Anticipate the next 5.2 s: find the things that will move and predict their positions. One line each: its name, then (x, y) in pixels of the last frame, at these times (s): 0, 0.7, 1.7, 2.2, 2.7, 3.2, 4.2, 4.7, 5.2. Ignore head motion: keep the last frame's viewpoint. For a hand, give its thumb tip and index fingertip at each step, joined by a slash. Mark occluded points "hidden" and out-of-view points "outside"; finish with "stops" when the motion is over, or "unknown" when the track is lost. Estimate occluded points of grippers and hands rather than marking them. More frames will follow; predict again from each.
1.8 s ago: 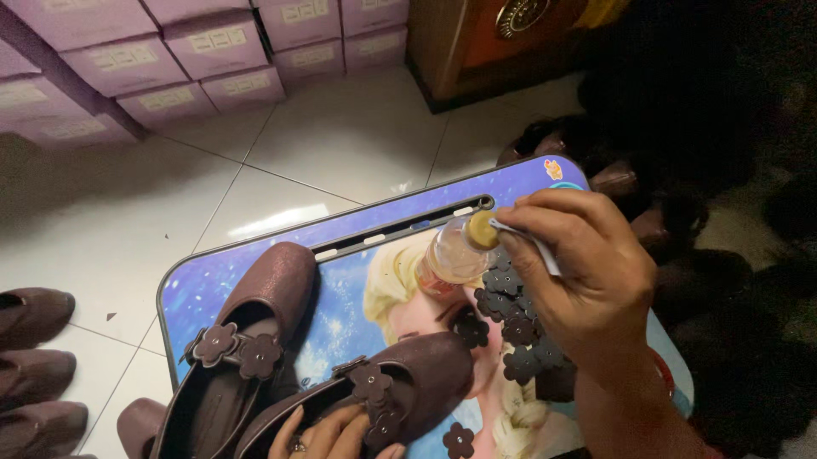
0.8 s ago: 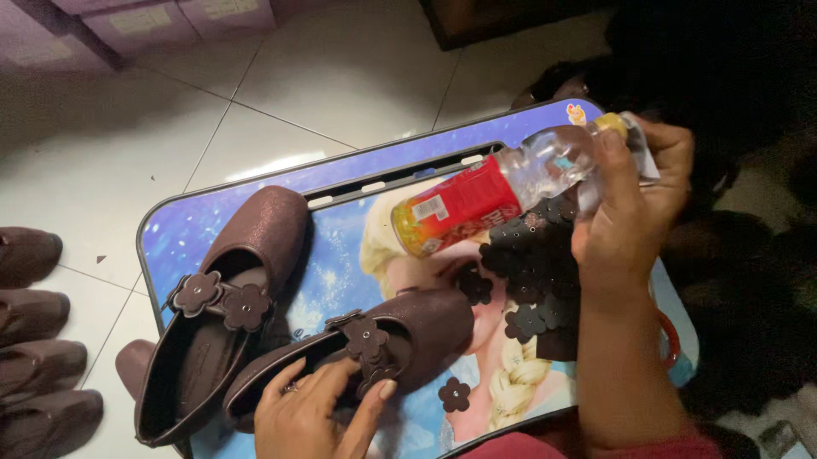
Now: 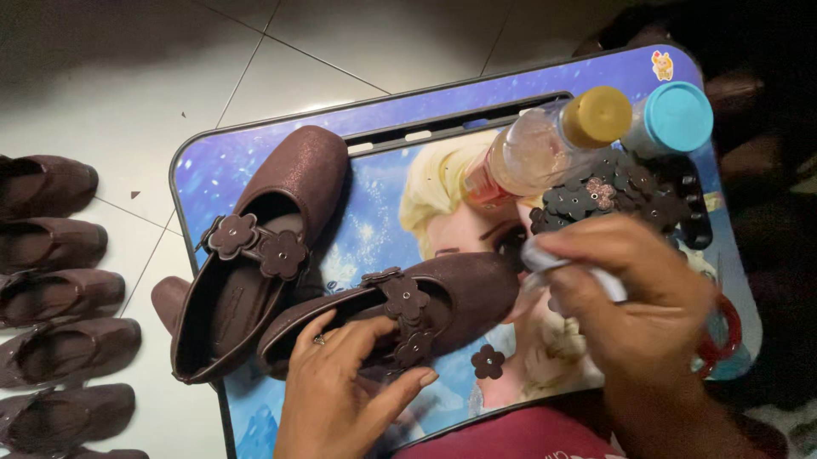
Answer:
brown flat shoe with flower strap: (393, 315) (390, 348) (392, 363) (397, 309) (396, 338) (397, 336) (398, 337) (399, 335) (401, 330)
small white cloth: (568, 265) (500, 363) (501, 388) (471, 294) (452, 333) (412, 314) (435, 328) (433, 308) (432, 331)
left hand: (426, 380)/(391, 333) (403, 402)/(395, 385) (418, 412)/(412, 384) (422, 363)/(398, 330) (403, 344)/(409, 347) (406, 341)/(404, 348) (409, 344)/(419, 339) (410, 341)/(413, 344) (403, 330)/(413, 328)
right hand: (556, 262)/(551, 241) (489, 366)/(472, 346) (488, 386)/(475, 371) (464, 294)/(455, 282) (450, 335)/(438, 316) (434, 330)/(417, 306) (450, 338)/(436, 322) (443, 327)/(435, 305) (443, 344)/(437, 326)

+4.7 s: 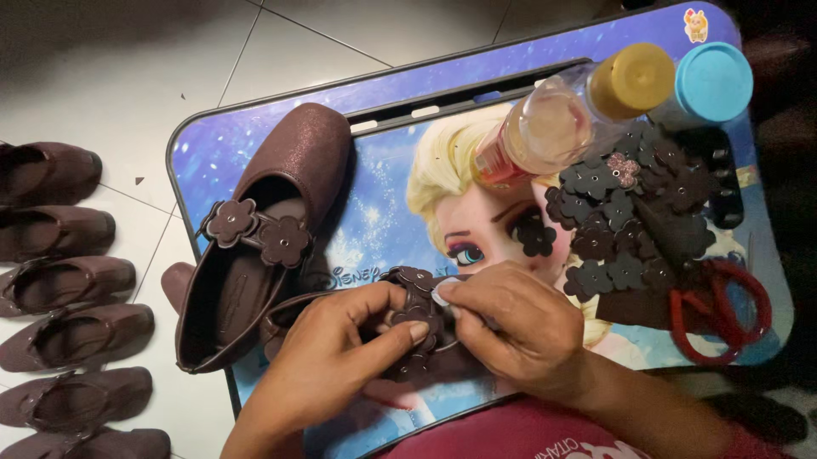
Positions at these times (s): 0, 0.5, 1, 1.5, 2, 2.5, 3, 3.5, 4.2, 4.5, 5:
brown flat shoe with flower strap: (408, 321) (411, 317) (411, 315) (411, 314) (412, 318) (414, 323) (410, 349) (406, 340) (419, 308) (412, 304) (420, 304)
small white cloth: (443, 295) (443, 318) (433, 343) (445, 312) (451, 324) (422, 306) (486, 329) (469, 364) (498, 337) (447, 308) (447, 299)
left hand: (420, 328)/(423, 330) (412, 316)/(423, 314) (418, 313)/(427, 311) (419, 313)/(428, 313) (415, 319)/(425, 313) (422, 333)/(426, 323) (427, 399)/(403, 372) (407, 412)/(394, 367) (378, 354)/(383, 281) (372, 344)/(365, 329) (413, 322)/(423, 309)
right hand: (454, 313)/(446, 292) (454, 331)/(448, 313) (435, 351)/(433, 339) (447, 338)/(442, 320) (451, 335)/(446, 319) (441, 326)/(433, 303) (497, 339)/(493, 324) (488, 372)/(481, 362) (512, 344)/(507, 330) (467, 322)/(458, 308) (462, 310)/(453, 290)

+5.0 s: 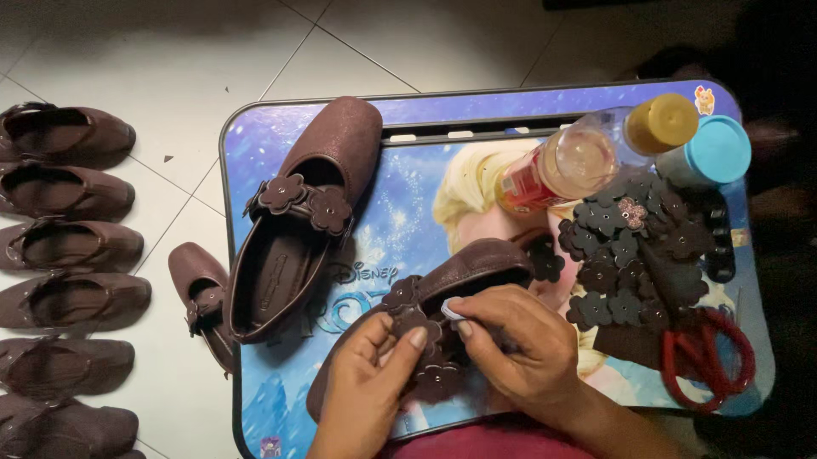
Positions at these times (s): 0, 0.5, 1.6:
small white cloth: (453, 310) (456, 338) (483, 343)
left hand: (413, 332)/(423, 322) (422, 349)/(429, 339) (438, 361)/(442, 343)
right hand: (466, 323)/(461, 302) (462, 349)/(456, 333) (474, 351)/(475, 334)

